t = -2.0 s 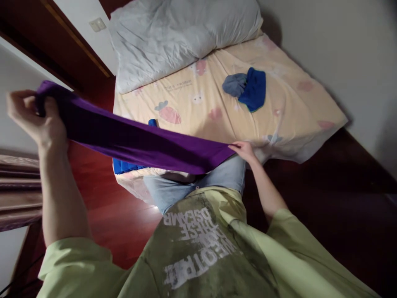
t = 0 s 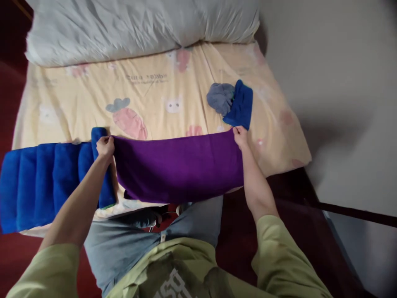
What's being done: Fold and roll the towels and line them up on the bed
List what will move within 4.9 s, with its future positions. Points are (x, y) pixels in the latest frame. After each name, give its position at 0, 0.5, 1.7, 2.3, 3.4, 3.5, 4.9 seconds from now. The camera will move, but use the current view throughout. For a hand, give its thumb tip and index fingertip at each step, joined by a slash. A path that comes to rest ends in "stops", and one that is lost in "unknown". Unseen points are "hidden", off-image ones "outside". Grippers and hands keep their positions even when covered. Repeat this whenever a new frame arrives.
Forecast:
purple towel: (180, 167) (184, 154) (189, 155) (185, 163) (183, 161) (185, 161) (187, 163)
left hand: (112, 137)/(111, 137) (115, 123)/(113, 126) (132, 180)/(128, 181) (123, 202)/(118, 201) (153, 155)/(146, 145) (166, 155)/(161, 143) (147, 160)/(145, 151)
right hand: (233, 127)/(233, 130) (240, 116)/(242, 119) (255, 167)/(260, 169) (255, 173)/(258, 177) (219, 155)/(224, 146) (222, 149)/(227, 142) (220, 147)/(224, 139)

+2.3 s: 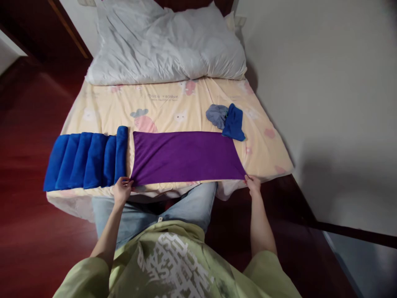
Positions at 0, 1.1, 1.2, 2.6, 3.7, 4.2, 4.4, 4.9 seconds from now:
left hand: (134, 180)/(129, 180) (161, 150)/(157, 142) (171, 150)/(168, 141) (156, 152)/(155, 147) (158, 164)/(156, 154) (151, 169)/(148, 160) (151, 168)/(148, 159) (147, 172)/(145, 162)
right hand: (242, 173)/(245, 176) (214, 156)/(218, 150) (216, 151)/(221, 147) (215, 150)/(219, 144) (216, 151)/(219, 145) (216, 151)/(219, 145) (216, 150)/(219, 144) (228, 158)/(232, 153)

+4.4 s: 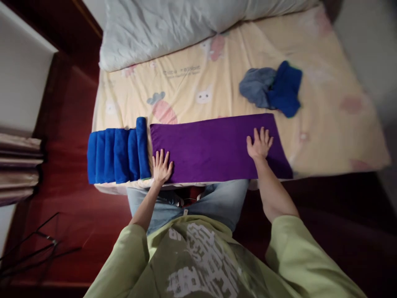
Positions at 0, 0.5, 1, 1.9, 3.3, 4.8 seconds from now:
left hand: (172, 163)/(169, 153) (169, 167)/(166, 156) (168, 171)/(164, 159) (168, 173)/(164, 161) (208, 122)/(211, 120) (211, 122)/(214, 120)
right hand: (250, 138)/(255, 130) (268, 149)/(275, 141) (263, 159)/(272, 151) (215, 185)/(219, 176) (214, 181)/(214, 179) (209, 181)/(210, 181)

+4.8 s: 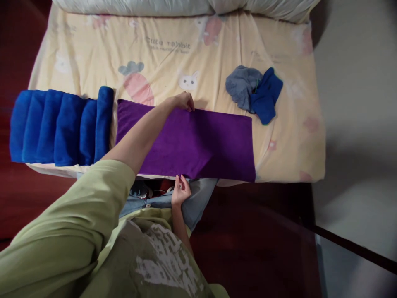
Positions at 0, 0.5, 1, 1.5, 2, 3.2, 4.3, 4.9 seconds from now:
purple towel: (188, 143) (187, 143) (154, 104) (110, 125) (55, 97) (67, 104) (150, 124) (135, 18)
left hand: (190, 112)/(194, 111) (187, 87)/(192, 81) unknown
right hand: (178, 175)/(179, 175) (191, 188)/(192, 183) (361, 169)/(375, 140) unknown

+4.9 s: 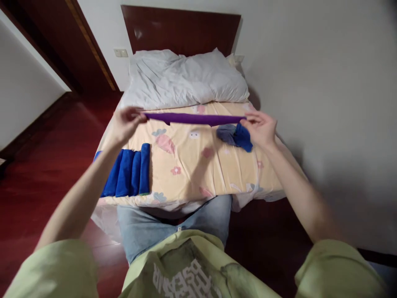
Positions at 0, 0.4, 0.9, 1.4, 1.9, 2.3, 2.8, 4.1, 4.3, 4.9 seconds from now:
purple towel: (194, 119) (185, 172) (183, 175) (184, 175) (185, 175) (184, 176) (185, 177) (183, 174) stops
left hand: (148, 117)/(143, 111) (163, 195)/(159, 194) (157, 199)/(155, 200) (156, 200)/(154, 201) (156, 187)/(156, 189) (163, 153)/(163, 153) (163, 153)/(163, 154) (163, 152)/(166, 151) (168, 159)/(172, 152) (170, 159)/(165, 150)
right hand: (240, 121)/(245, 116) (212, 192)/(214, 191) (216, 196)/(217, 196) (214, 197)/(216, 198) (217, 189)/(218, 189) (204, 152)/(201, 149) (204, 152)/(203, 153) (189, 162)/(190, 155) (191, 166)/(191, 159) (194, 173)/(194, 165)

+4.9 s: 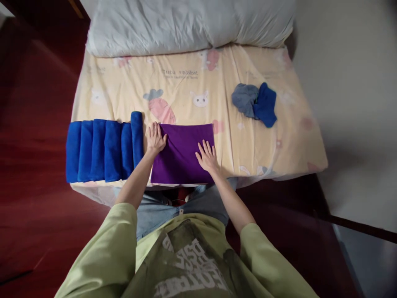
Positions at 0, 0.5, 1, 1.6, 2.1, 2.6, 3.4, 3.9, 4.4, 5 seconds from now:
left hand: (168, 135)/(161, 123) (156, 187)/(164, 177) (153, 183)/(160, 177) (152, 183)/(158, 179) (151, 173)/(153, 170) (152, 170)/(152, 167) (151, 170)/(151, 167) (152, 171)/(152, 168) (158, 179)/(160, 169) (157, 178)/(162, 169)
right hand: (197, 153)/(198, 143) (213, 183)/(206, 173) (216, 184)/(208, 177) (218, 182)/(213, 179) (220, 169)/(218, 170) (217, 165)/(217, 167) (217, 167)/(217, 168) (218, 168)/(219, 166) (215, 177)/(211, 169) (216, 174)/(211, 166)

